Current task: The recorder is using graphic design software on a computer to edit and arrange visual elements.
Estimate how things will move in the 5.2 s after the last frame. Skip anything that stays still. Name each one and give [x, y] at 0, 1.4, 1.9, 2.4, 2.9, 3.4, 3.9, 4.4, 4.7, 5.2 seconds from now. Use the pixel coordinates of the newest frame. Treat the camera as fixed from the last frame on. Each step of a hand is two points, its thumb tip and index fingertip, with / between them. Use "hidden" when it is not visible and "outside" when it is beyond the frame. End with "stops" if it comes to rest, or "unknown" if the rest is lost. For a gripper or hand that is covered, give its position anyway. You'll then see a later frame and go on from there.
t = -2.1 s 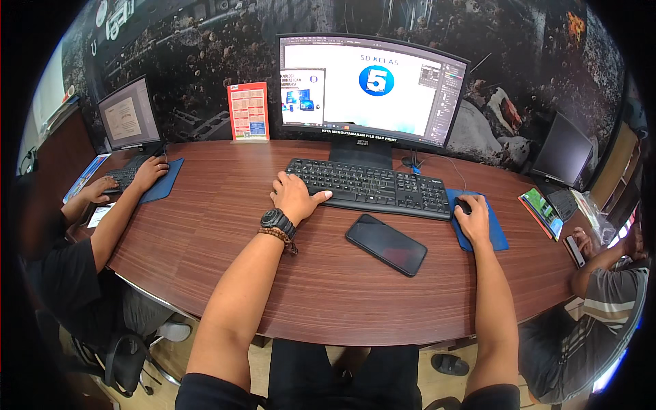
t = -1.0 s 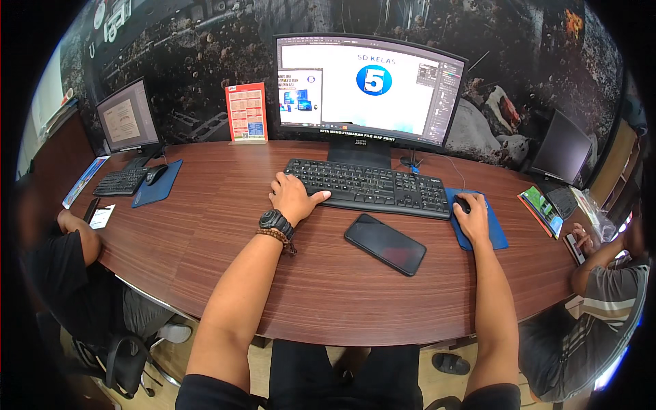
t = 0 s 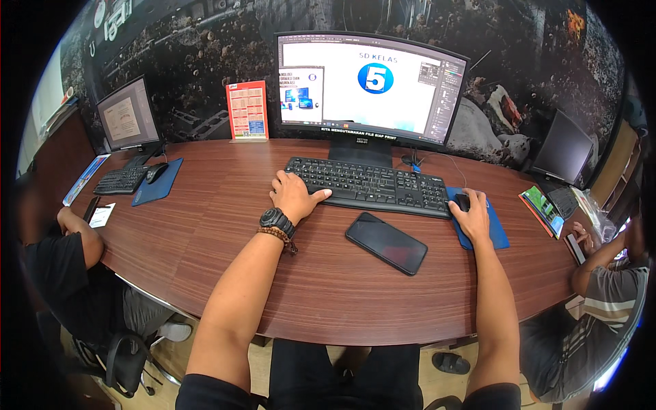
left hand: [329, 194]/[290, 181] [319, 187]/[298, 183] [323, 187]/[320, 179] [330, 190]/[309, 168] stops

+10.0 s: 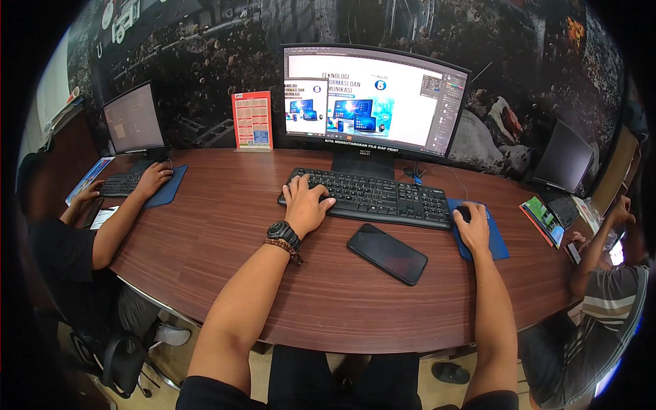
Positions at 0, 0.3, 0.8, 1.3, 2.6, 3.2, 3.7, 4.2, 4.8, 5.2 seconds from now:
left hand: [333, 203]/[323, 191] [335, 201]/[320, 190] [334, 204]/[311, 183] [334, 204]/[312, 184] [333, 205]/[293, 189] stops

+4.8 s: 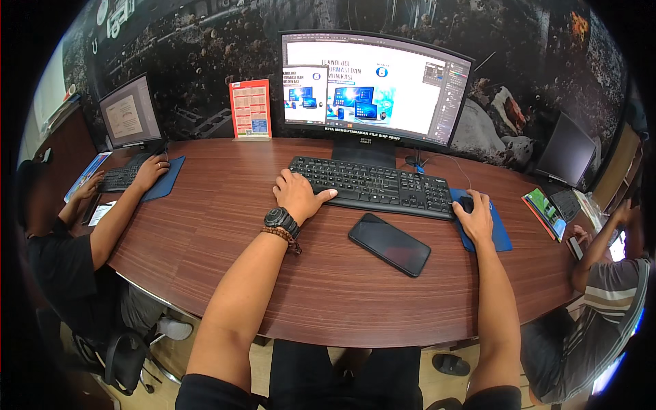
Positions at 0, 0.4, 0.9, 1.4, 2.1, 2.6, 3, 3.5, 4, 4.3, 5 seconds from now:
left hand: [333, 193]/[294, 181] [334, 192]/[296, 179] [333, 193]/[296, 180] [353, 204]/[347, 188] unknown

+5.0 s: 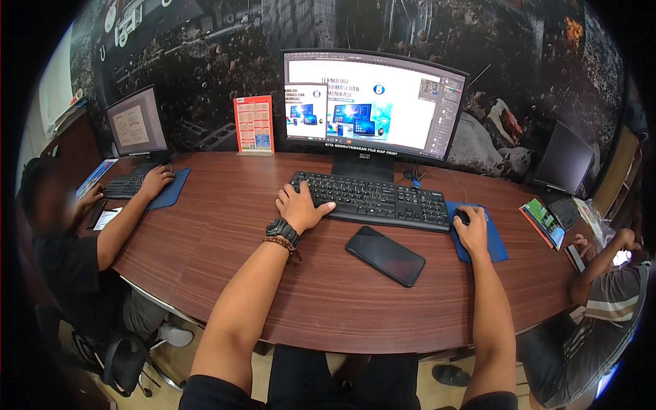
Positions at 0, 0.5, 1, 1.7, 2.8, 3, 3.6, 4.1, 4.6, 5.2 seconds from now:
left hand: [334, 205]/[303, 185] [330, 207]/[297, 198] [330, 207]/[298, 199] unknown

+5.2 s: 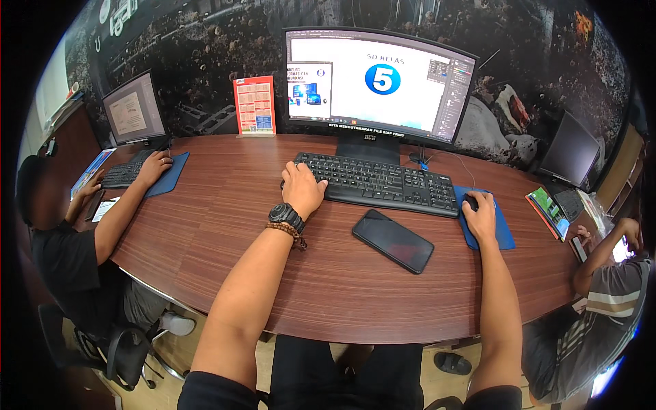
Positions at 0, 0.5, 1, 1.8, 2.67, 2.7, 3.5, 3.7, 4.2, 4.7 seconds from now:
left hand: [324, 183]/[304, 174] [305, 181]/[305, 178] [309, 179]/[312, 174] [342, 190]/[328, 170] [359, 199]/[355, 185] [360, 200]/[355, 185] unknown

